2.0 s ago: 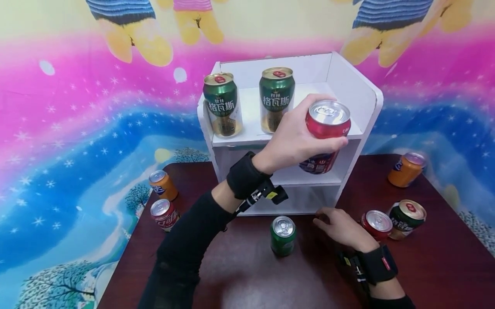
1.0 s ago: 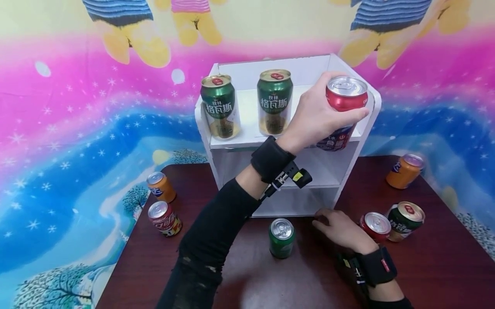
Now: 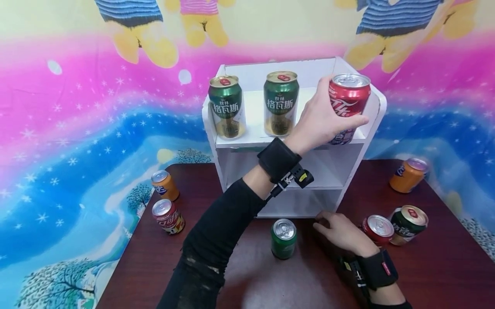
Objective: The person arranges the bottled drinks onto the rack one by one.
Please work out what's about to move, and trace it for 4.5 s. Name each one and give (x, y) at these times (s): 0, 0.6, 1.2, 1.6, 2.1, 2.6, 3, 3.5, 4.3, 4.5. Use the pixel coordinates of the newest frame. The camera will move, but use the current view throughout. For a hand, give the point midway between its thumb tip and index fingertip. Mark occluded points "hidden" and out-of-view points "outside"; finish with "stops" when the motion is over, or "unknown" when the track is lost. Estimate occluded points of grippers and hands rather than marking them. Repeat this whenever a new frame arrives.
red Coca-Cola can: (344, 108) (344, 105) (344, 100) (345, 99) (344, 98) stops
left hand: (356, 97) (349, 97) (348, 95) (343, 107) (343, 109) (341, 106) (341, 105) (339, 103) stops

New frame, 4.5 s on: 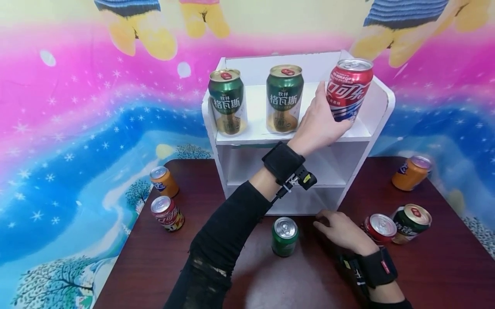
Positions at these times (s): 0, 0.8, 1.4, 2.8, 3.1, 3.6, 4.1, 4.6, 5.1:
left hand: (343, 98) (345, 107) (349, 103) (349, 105) (350, 104) (351, 105) (346, 110) (321, 181) (261, 221)

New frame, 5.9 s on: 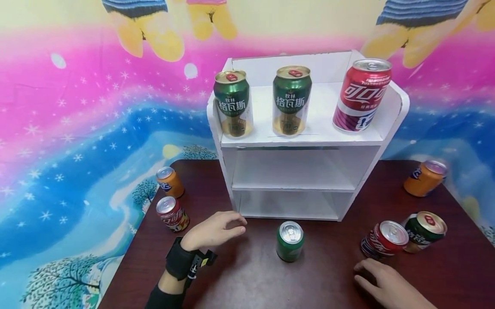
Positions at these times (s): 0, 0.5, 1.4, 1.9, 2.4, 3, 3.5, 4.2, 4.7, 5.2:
red Coca-Cola can: (384, 240) (384, 240) (386, 241) (385, 239) (374, 221) (342, 201) (320, 187) (292, 176) (284, 171) (275, 167)
left hand: (248, 228) (248, 229) (239, 208) (239, 211) (234, 210) stops
right hand: (359, 278) (397, 269) (386, 235) (386, 230) (371, 212) (337, 193) (314, 177) (288, 166) (281, 156) (271, 153)

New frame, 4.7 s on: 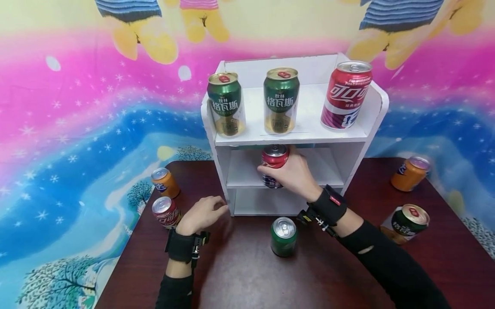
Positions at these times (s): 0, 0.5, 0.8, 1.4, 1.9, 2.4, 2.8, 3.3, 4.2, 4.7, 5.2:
red Coca-Cola can: (275, 167) (267, 164) (262, 162) (254, 164) (247, 163) (241, 162) stops
right hand: (273, 154) (263, 152) (257, 150) (249, 152) (242, 152) (236, 151) stops

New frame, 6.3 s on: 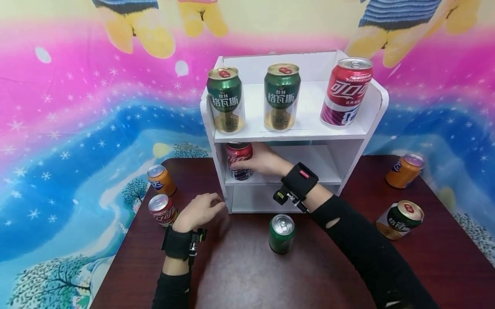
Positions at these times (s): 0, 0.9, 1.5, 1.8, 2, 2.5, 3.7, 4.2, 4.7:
right hand: (235, 148) (235, 150) (236, 152) (237, 156) (237, 155) (236, 156) (234, 157) (234, 157) (245, 158)

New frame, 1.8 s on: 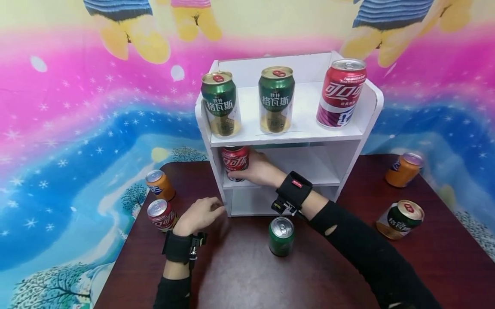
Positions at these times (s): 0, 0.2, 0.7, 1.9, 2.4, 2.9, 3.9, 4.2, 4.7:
right hand: (234, 159) (234, 158) (233, 159) (232, 160) (231, 160) (242, 161) (318, 199) (350, 197) (398, 202)

